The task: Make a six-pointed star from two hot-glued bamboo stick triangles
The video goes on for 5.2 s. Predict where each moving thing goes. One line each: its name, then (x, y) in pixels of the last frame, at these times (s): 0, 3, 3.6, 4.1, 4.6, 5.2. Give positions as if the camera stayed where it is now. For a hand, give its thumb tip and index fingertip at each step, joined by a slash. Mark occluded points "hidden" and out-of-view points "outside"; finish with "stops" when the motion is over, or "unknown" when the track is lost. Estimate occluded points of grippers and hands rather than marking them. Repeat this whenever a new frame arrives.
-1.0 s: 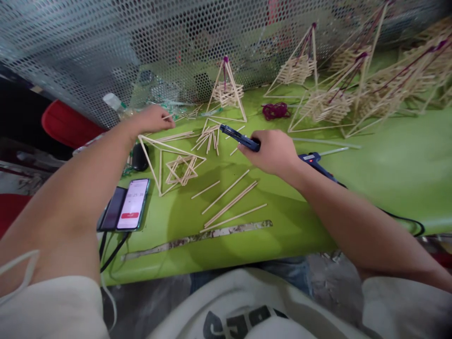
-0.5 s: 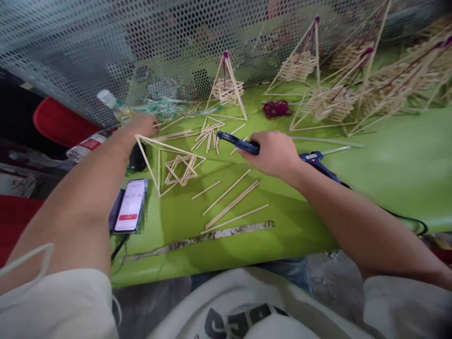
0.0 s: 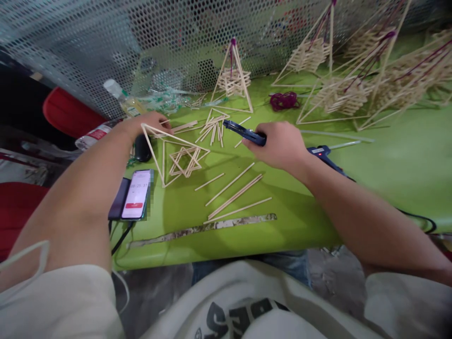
dark blue hand cutter: (246, 133) (265, 109) (271, 105) (262, 117) (261, 119) (266, 115)
bundle of long bamboo sticks: (180, 127) (121, 59) (236, 192) (233, 195) stops
short bamboo stick: (210, 182) (210, 182) (210, 182) (210, 182) (210, 182) (212, 166)
long bamboo stick: (230, 184) (230, 184) (230, 184) (228, 170) (226, 161) (224, 146)
left hand: (172, 134)/(168, 130) (137, 101)/(137, 106) (230, 193)/(220, 194) (219, 179)/(217, 182) (222, 186)/(218, 191) (217, 165)/(215, 178)
right hand: (247, 142)/(260, 146) (259, 121)/(271, 129) (259, 119)/(282, 127) (251, 131)/(274, 139) (252, 132)/(270, 140) (255, 132)/(266, 139)

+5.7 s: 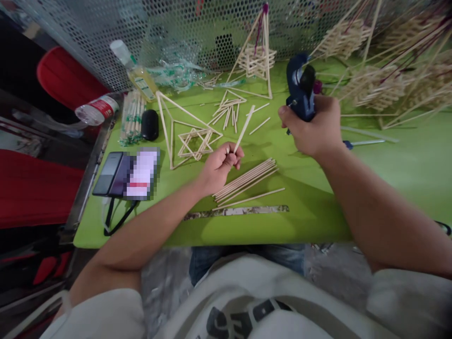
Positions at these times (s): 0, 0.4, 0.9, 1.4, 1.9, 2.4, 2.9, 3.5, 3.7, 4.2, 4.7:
dark blue hand cutter: (280, 112) (270, 122) (260, 133) (252, 145) (249, 145) (249, 146) (249, 148) (247, 146) (247, 147) (244, 146) (243, 147)
short bamboo stick: (237, 148) (231, 145) (227, 144) (233, 148) (232, 143) (234, 143) (234, 144) (232, 140) stops
long bamboo stick: (244, 131) (228, 128) (225, 122) (234, 128) (234, 124) stops
left hand: (239, 151)/(240, 158) (240, 154)/(243, 158) (235, 149)/(240, 160) (241, 153)/(244, 165) (237, 151)/(242, 160) (235, 152)/(234, 165) (235, 153)/(237, 165) (236, 150)/(236, 163) (237, 149)/(234, 166) (236, 146)/(230, 168) (234, 146)/(227, 168)

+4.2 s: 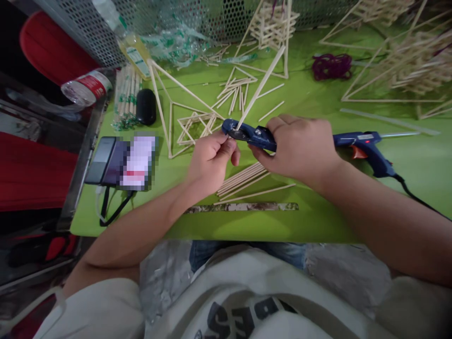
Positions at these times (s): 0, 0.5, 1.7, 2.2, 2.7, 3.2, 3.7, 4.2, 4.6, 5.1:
dark blue hand cutter: (252, 135) (251, 135) (249, 142) (253, 135) (255, 135) (253, 128) (315, 65) (324, 62) (313, 74) (303, 82)
short bamboo stick: (239, 125) (238, 126) (215, 120) (231, 105) (239, 103) (220, 92) hidden hidden hidden hidden
long bamboo stick: (261, 88) (258, 91) (242, 99) (246, 91) (252, 89) (240, 72) hidden hidden hidden hidden
left hand: (245, 133)/(236, 160) (242, 133)/(232, 159) (239, 112)/(237, 123) (247, 95)/(243, 122) (256, 88)/(247, 121) (244, 78)/(241, 102) unknown
right hand: (258, 146)/(266, 137) (253, 147)/(263, 141) (259, 148)/(261, 145) (261, 143)/(266, 140) (253, 141)/(267, 138) (248, 141)/(273, 131) (300, 91)/(313, 106) (310, 87)/(324, 105) (298, 98)/(319, 113) (288, 107)/(313, 118)

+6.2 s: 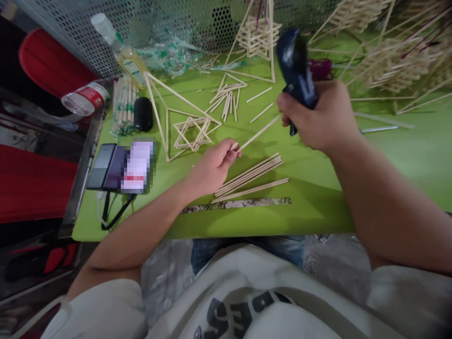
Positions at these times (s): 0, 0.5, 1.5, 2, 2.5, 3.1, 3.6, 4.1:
dark blue hand cutter: (286, 88) (299, 74) (249, 140) (245, 141) (244, 141) (243, 137) (245, 126) (275, 97)
long bamboo stick: (257, 135) (237, 113) (240, 101) (241, 100) (247, 102) (241, 102) (230, 107) hidden
left hand: (237, 151)/(235, 160) (237, 145)/(239, 153) (229, 147)/(237, 155) (228, 146)/(236, 153) (227, 145)/(227, 160) (227, 139)/(233, 151) (230, 129)/(235, 140) (220, 143)/(214, 157)

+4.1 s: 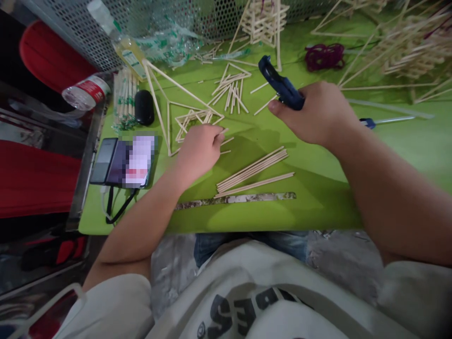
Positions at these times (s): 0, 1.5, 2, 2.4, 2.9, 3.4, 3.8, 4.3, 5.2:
dark blue hand cutter: (282, 85) (284, 85) (273, 101) (266, 111) (259, 123) (254, 132) (248, 136) stops
long bamboo stick: hidden (258, 133) (238, 97) (238, 104) (236, 92) (251, 88) stops
left hand: (222, 136)/(216, 150) (246, 144)/(238, 160) (236, 136)/(239, 138) (240, 141)/(243, 150) (235, 136)/(241, 145) (231, 141)/(233, 154) (231, 140)/(238, 149) (232, 140)/(234, 152) (231, 136)/(231, 154)

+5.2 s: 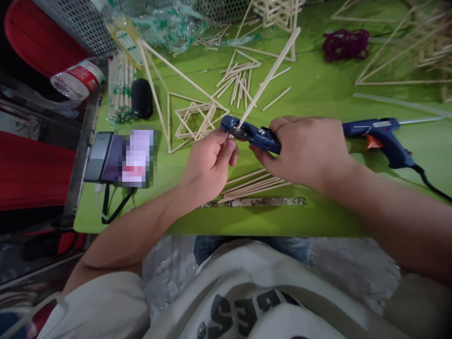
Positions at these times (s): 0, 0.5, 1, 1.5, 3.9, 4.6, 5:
dark blue hand cutter: (254, 134) (252, 130) (253, 123) (293, 81) (330, 48) (266, 131) (261, 135)
long bamboo stick: (268, 78) (254, 87) (255, 86) hidden hidden hidden hidden
long bamboo stick: hidden hidden hidden hidden (262, 106) (264, 74) (271, 78)
left hand: (240, 135)/(238, 155) (245, 128)/(242, 146) (246, 124)/(245, 140) (219, 136)/(224, 143) (268, 149)/(259, 162) (245, 138)/(246, 155) (246, 138)/(243, 155)
right hand: (257, 146)/(264, 138) (254, 144)/(264, 146) (251, 140)/(271, 145) (269, 105)/(303, 122) (301, 82)/(294, 107) (270, 146)/(270, 136) (266, 149)/(268, 135)

